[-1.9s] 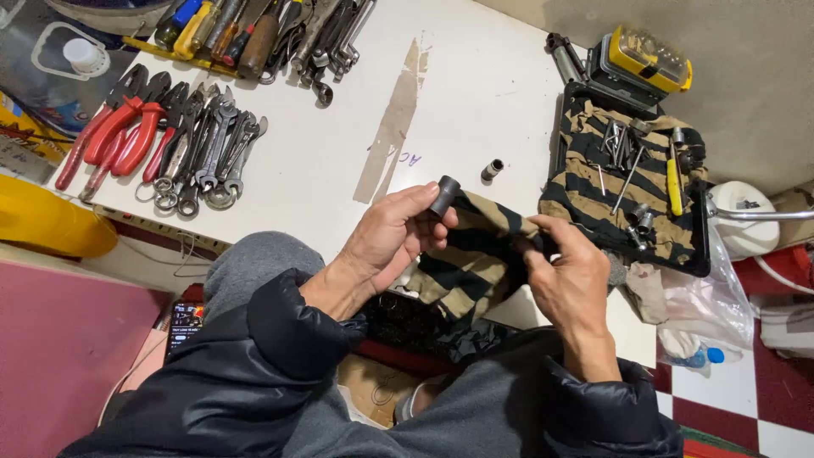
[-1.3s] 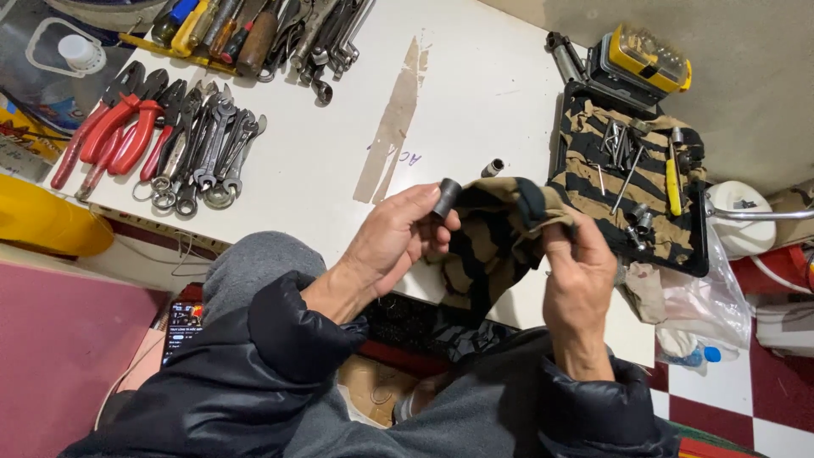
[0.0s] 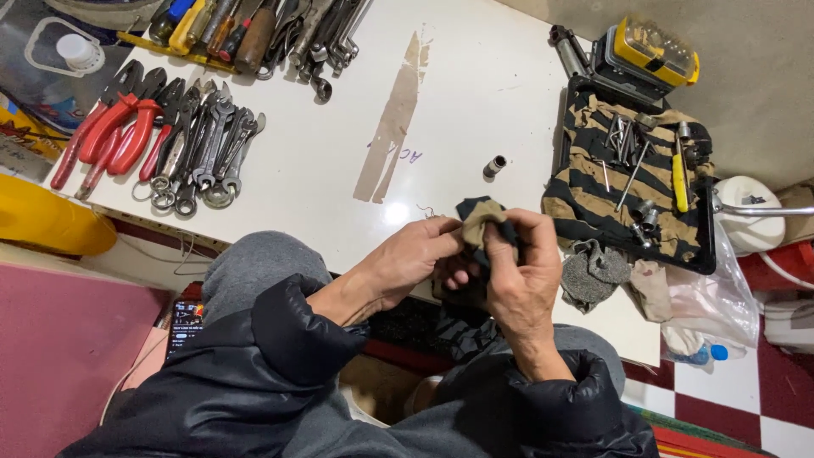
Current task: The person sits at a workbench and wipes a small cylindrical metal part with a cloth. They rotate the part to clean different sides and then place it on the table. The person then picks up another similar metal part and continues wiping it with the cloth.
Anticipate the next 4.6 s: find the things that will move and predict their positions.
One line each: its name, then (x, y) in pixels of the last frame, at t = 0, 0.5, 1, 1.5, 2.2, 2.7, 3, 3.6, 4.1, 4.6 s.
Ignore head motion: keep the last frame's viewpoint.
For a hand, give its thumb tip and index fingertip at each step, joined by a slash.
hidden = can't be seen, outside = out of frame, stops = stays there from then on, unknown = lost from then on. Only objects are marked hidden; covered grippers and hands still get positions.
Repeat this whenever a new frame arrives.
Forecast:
black and tan striped cloth: (476, 247) (471, 248) (472, 250) (491, 250) (479, 253) (488, 252) (470, 262) (474, 260) (488, 253) (489, 251)
left hand: (467, 235)/(475, 244) (466, 234)/(473, 238) (455, 213)/(463, 234) (456, 210)/(465, 229) (452, 211)/(465, 232) (465, 222)/(478, 245) (464, 230)/(471, 241) (452, 214)/(466, 235) (466, 231)/(472, 251) (470, 235)/(475, 254)
right hand: (481, 228)/(491, 217) (472, 234)/(470, 215) (471, 237)/(464, 205) (506, 230)/(499, 204) (478, 255)/(474, 207) (493, 247)/(492, 206) (474, 255)/(457, 225) (477, 245)/(462, 220) (497, 229)/(483, 212) (497, 232)/(488, 212)

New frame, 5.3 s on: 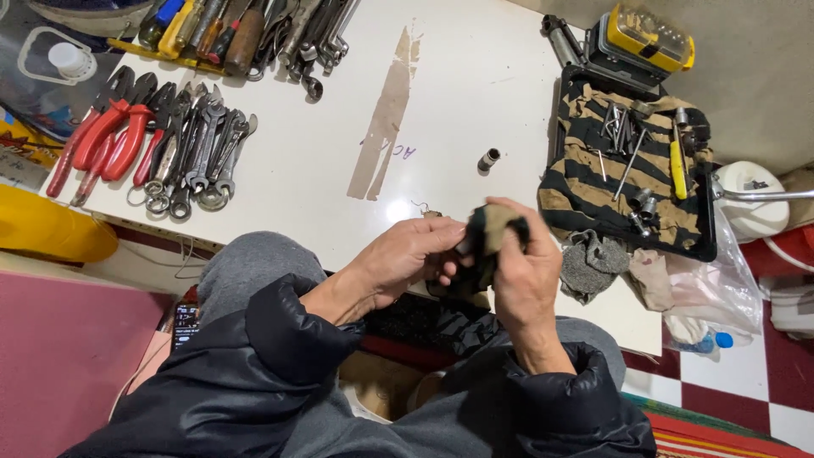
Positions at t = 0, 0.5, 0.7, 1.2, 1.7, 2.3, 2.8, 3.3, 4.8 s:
black and tan striped cloth: (483, 246) (475, 249) (474, 250) (479, 257) (473, 261) (474, 258) (474, 253) (456, 245) (459, 243)
left hand: (461, 228)/(475, 237) (456, 219)/(452, 225) (459, 223)/(455, 225) (460, 231)/(457, 243) (463, 249)/(457, 242) (461, 229)/(455, 224) (444, 197)/(453, 201) (443, 204)/(446, 215) (450, 209)/(454, 228)
right hand: (503, 222)/(493, 201) (484, 222)/(468, 204) (485, 222)/(463, 225) (482, 253)/(470, 226) (482, 259)/(465, 238) (471, 253)/(474, 217) (493, 252)/(508, 201) (461, 266)/(464, 202) (455, 238)/(458, 211)

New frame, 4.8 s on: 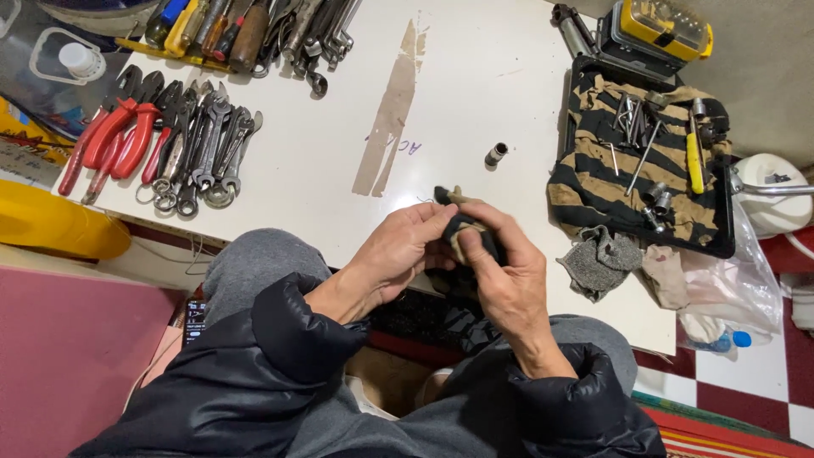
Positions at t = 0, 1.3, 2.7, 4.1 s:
right hand: (459, 232)/(461, 205) (464, 231)/(464, 218) (470, 226)/(477, 212) (490, 217)/(490, 193)

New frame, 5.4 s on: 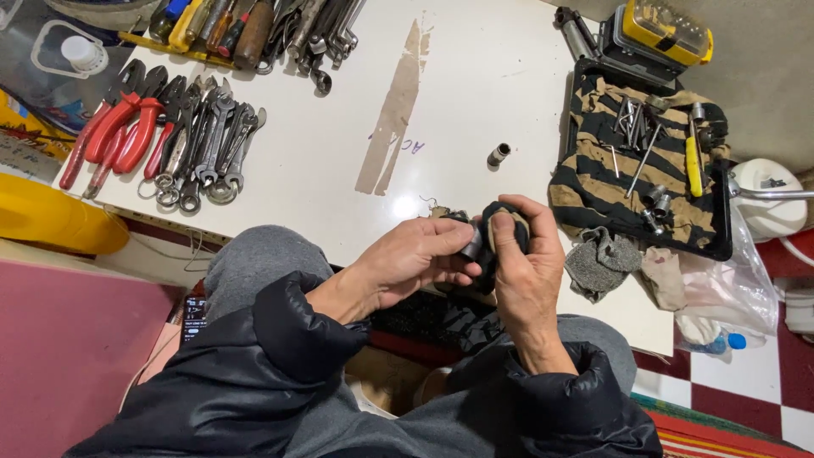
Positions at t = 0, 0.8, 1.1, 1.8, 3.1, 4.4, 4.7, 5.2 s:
dark cylindrical metal socket: (471, 242) (463, 231) (466, 246) hidden hidden (454, 227) (453, 220) (451, 234)
black and tan striped cloth: (492, 242) (482, 243) (481, 246) (481, 246) (479, 246) (480, 249) (479, 255) (480, 261)
left hand: (466, 227)/(478, 240) (459, 218)/(469, 230) (461, 227)/(473, 239) (458, 223)/(472, 234) (459, 221)/(467, 237) (449, 203)/(452, 225) (460, 220)/(451, 209) (452, 203)/(451, 229)
right hand: (497, 214)/(499, 196) (493, 221)/(483, 208) (481, 225)/(481, 212) (476, 227)/(482, 206) (477, 226)/(481, 206) (479, 232)/(483, 216) (484, 227)/(481, 218) (476, 244)/(475, 230)

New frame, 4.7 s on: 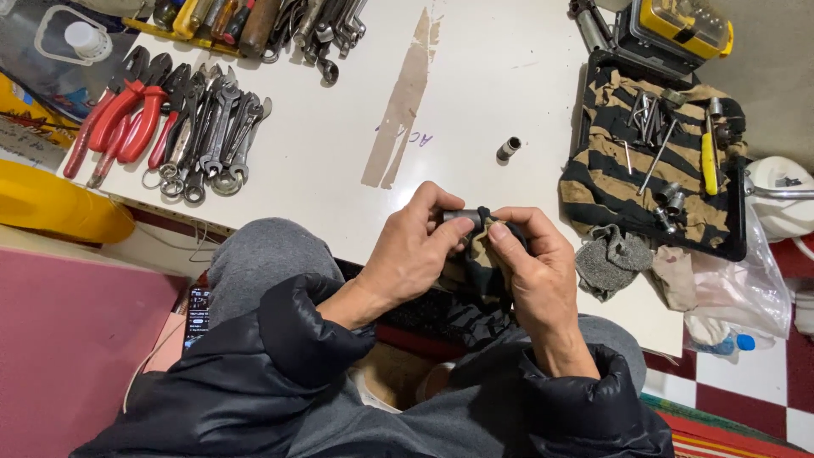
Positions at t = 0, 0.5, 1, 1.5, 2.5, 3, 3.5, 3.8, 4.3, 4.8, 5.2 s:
dark cylindrical metal socket: (460, 219) (459, 232) (471, 226) (452, 239) (438, 242) (426, 241) (452, 261) (465, 296) (473, 308) (476, 271) (471, 242)
black and tan striped cloth: (487, 254) (488, 260) (486, 276) (467, 264) (493, 244) (493, 261) (490, 307) (490, 352) (495, 401) (488, 347) (464, 318)
left hand: (468, 219)/(459, 207) (460, 201)/(459, 227) (481, 229)/(471, 216) (454, 211)/(451, 240) (428, 229)/(446, 227) (423, 236)/(438, 218) (460, 271)/(452, 238) (479, 314)/(459, 279) (461, 286)/(451, 311) (497, 275)/(476, 268) (475, 211)/(457, 252)
right hand: (493, 225)/(489, 217) (484, 243)/(483, 229) (488, 234)/(486, 223) (477, 250)/(473, 235) (537, 220)/(539, 198) (531, 238)/(538, 211) (488, 285)/(490, 258) (501, 305)/(508, 285) (512, 333)/(503, 330) (513, 291)/(512, 271) (502, 259)/(495, 242)

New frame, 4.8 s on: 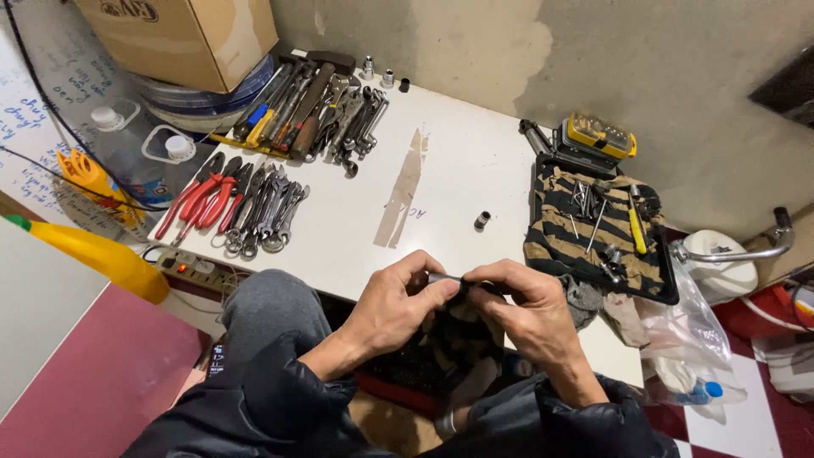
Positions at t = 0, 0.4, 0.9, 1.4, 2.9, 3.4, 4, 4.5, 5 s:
dark cylindrical metal socket: (444, 284) (441, 268) (442, 254) (434, 258) (416, 228) (406, 206) (422, 255) (423, 216) (427, 232)
black and tan striped cloth: (454, 333) (439, 320) (441, 319) (436, 303) (437, 271) (434, 267) (426, 275) (428, 278) (447, 248)
left hand: (456, 282)/(445, 284) (443, 248)/(432, 275) (446, 260)/(446, 257) (436, 239)/(428, 264) (421, 202)/(421, 233) (405, 179)/(408, 209) (440, 236)/(425, 253) (420, 191)/(424, 224) (428, 210)/(423, 236)
right hand: (468, 295)/(465, 279) (462, 277)/(457, 267) (461, 275)/(460, 269) (452, 262)/(447, 257) (489, 233)/(491, 228) (488, 227)/(481, 220) (458, 241)/(459, 215) (420, 352)/(434, 325) (464, 264)/(466, 254)

